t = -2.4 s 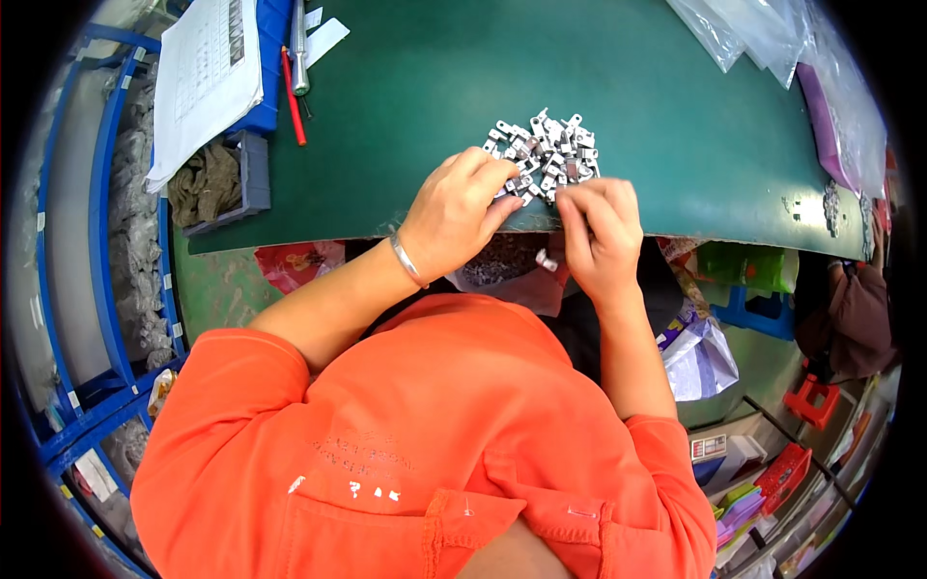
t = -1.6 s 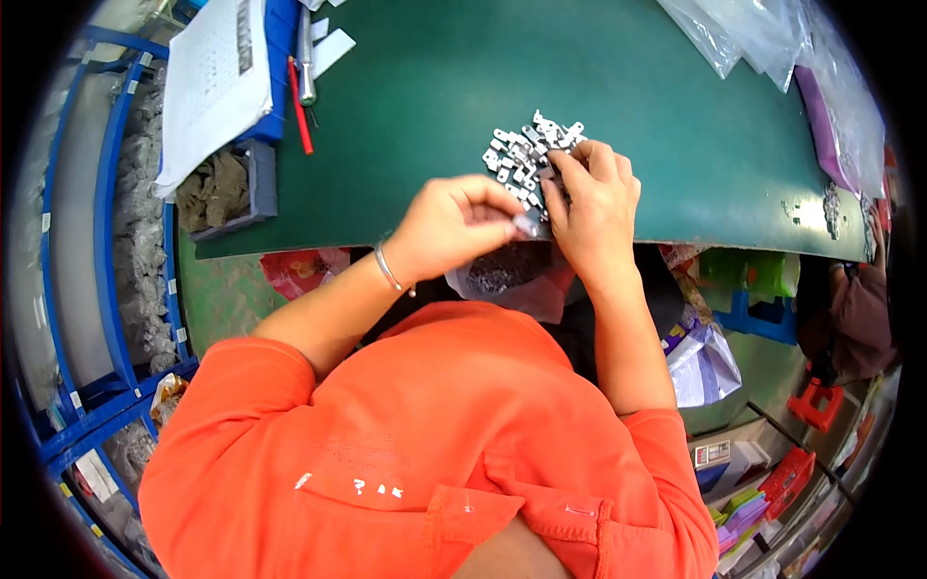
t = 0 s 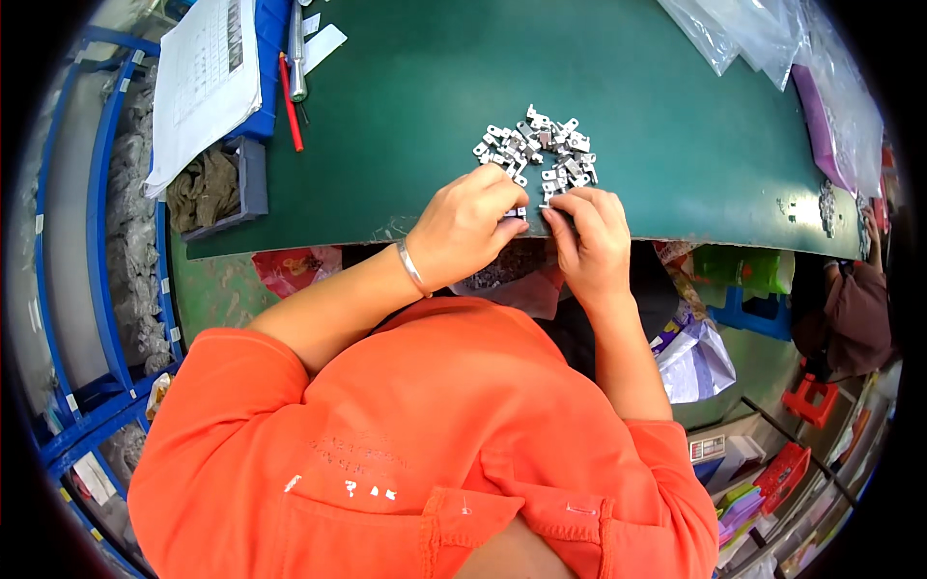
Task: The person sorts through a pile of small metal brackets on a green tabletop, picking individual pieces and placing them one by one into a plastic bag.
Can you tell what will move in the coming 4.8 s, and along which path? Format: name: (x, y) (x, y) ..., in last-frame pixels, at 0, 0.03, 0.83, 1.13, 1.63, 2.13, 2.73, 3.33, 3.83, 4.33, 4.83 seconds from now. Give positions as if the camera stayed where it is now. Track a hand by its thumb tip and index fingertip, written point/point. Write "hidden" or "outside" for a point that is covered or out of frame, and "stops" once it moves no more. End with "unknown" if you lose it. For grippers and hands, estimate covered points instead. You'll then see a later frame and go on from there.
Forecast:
small metal bracket: hidden hidden (547, 204) (564, 226) hidden hidden hidden hidden hidden hidden hidden
small metal bracket: hidden hidden hidden hidden (551, 176) (551, 176) (558, 225) hidden hidden hidden hidden
small metal bracket: hidden hidden hidden hidden hidden hidden hidden (528, 192) (527, 194) (533, 202) (534, 225)
small metal bracket: hidden hidden hidden hidden hidden hidden (571, 179) (571, 179) (554, 242) hidden hidden
left hand: (513, 220)/(526, 193) (514, 221)/(525, 195) (513, 195)/(526, 174) (513, 191)/(509, 176) (508, 197)/(506, 190) (513, 212)/(528, 198) (527, 229)/(535, 217) (505, 191)/(511, 186) (510, 199)/(513, 189) (518, 208)/(526, 190) (518, 231)/(528, 227)
right hand: (553, 210)/(558, 201) (554, 212)/(559, 203) (555, 201)/(562, 187) (569, 223)/(571, 205) (570, 170)/(574, 154) (558, 203)/(558, 188) (566, 222)/(564, 209) (580, 195)/(584, 188) (562, 235)/(560, 233) (563, 195)/(566, 185) (572, 204)/(566, 190)

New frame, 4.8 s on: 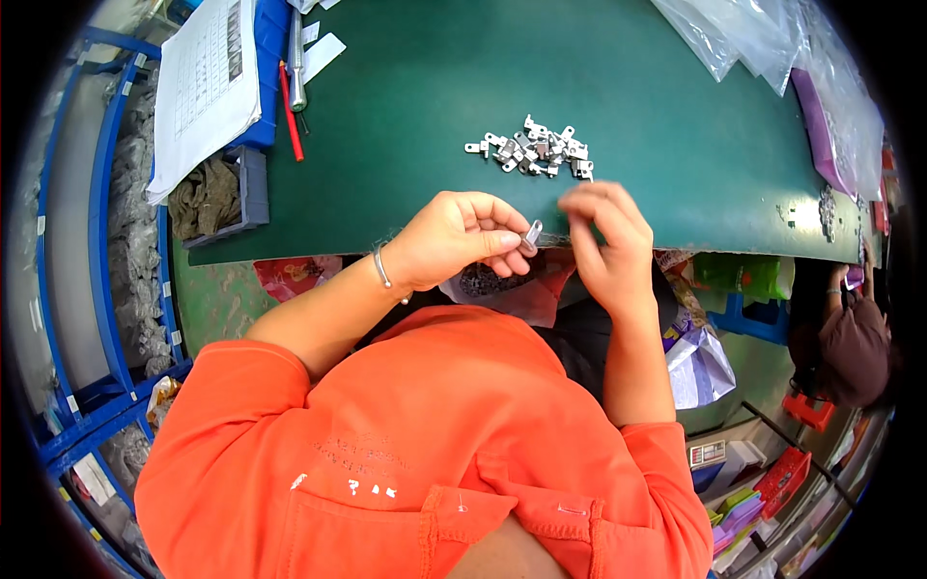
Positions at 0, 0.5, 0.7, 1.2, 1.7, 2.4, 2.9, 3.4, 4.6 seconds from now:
small metal bracket: hidden hidden hidden (528, 214) (537, 212) (525, 235) hidden hidden hidden
small metal bracket: hidden hidden hidden hidden hidden hidden (514, 181) (527, 203) (522, 223)
small metal bracket: hidden hidden hidden hidden hidden hidden (547, 194) (552, 213) (535, 224)
left hand: (516, 242)/(526, 238) (529, 197)/(527, 171) (530, 197)/(528, 175) (513, 213)/(522, 196) (519, 211)/(519, 200) (507, 231)/(519, 224) (510, 192)/(518, 171) (513, 204)/(520, 188) (520, 165)/(514, 152)
right hand: (570, 215)/(563, 201) (556, 188)/(561, 167) (553, 185)/(559, 168) (558, 213)/(560, 193) (548, 222)/(553, 201) (539, 247)/(542, 231) (547, 202)/(551, 181) (565, 220)/(560, 208) (561, 182)/(564, 168)

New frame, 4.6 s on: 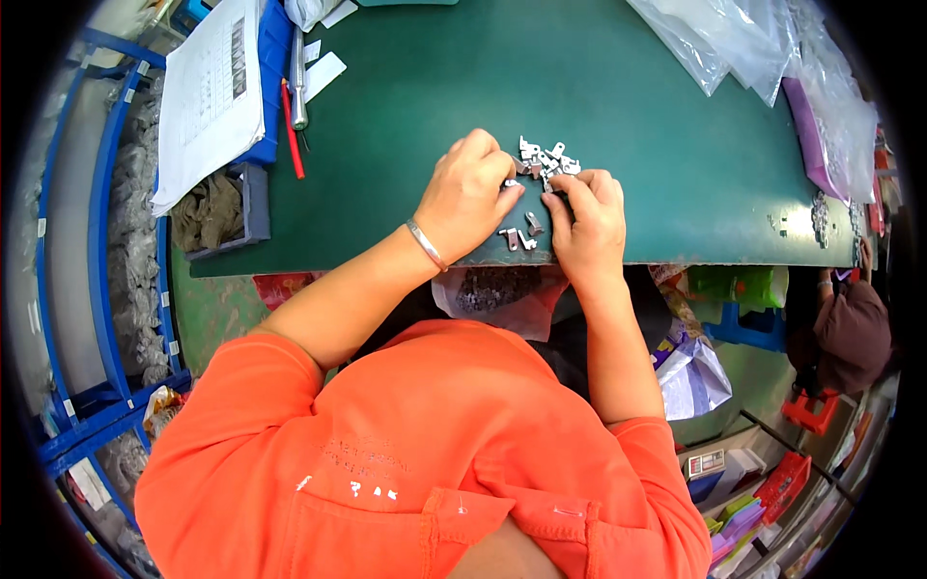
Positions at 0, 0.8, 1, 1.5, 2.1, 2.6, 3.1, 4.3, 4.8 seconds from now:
small metal bracket: (547, 184) (555, 235) (555, 235) hidden hidden hidden hidden hidden hidden
small metal bracket: (511, 182) (501, 198) (516, 202) (509, 223) hidden hidden hidden hidden hidden
left hand: (512, 184)/(506, 171) (496, 203)/(503, 188) (499, 208)/(502, 172) (491, 210)/(504, 192) (510, 181)/(514, 171) (530, 188)/(534, 173) (524, 172)/(523, 161) (502, 272)/(516, 229) (516, 171)/(524, 155)
right hand: (552, 199)/(554, 186) (568, 211)/(576, 197) (581, 200)/(587, 191) (573, 200)/(580, 190) (557, 177)/(559, 166) (573, 218)/(572, 213) (583, 183)/(585, 171) (534, 262)/(529, 239) (548, 184)/(550, 173)

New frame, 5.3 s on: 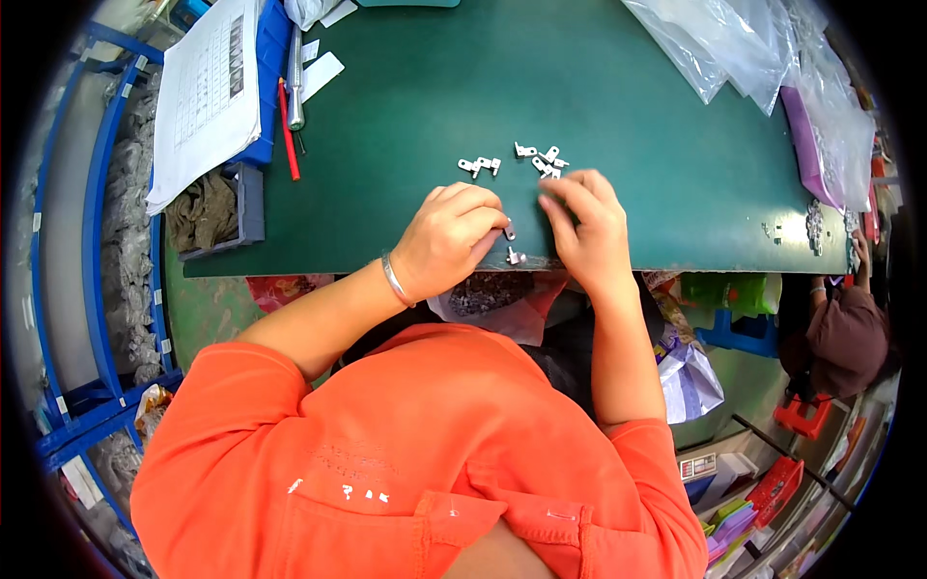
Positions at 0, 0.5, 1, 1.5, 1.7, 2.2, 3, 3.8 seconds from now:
small metal bracket: hidden (546, 168) (535, 209) (528, 227) stops
small metal bracket: hidden (498, 169) (506, 192) (487, 198) (487, 198) hidden hidden hidden
small metal bracket: hidden hidden (560, 164) (563, 162) (573, 182) (586, 194) (539, 199) hidden
small metal bracket: hidden hidden (477, 167) (477, 167) (486, 176) (506, 198) hidden hidden
small metal bracket: (524, 149) (524, 149) (524, 149) (524, 149) (524, 149) (524, 149) (529, 168) (500, 204)
small metal bracket: (550, 153) (550, 153) (550, 153) (550, 153) (550, 153) (550, 153) (572, 165) (542, 200)
left hand: (494, 229)/(503, 224) (489, 175)/(499, 158) (488, 182)/(500, 178) (481, 183)/(484, 167) (486, 175)/(486, 163) (496, 197)/(500, 191) (523, 162)/(531, 158) (499, 220)/(499, 181)
right hand: (542, 204)/(542, 189) (544, 179)/(549, 161) (550, 211)/(550, 199) (562, 167)/(572, 156) (572, 184)/(576, 167) (587, 200)/(593, 181) (584, 169)/(570, 159) (555, 189)/(545, 162)

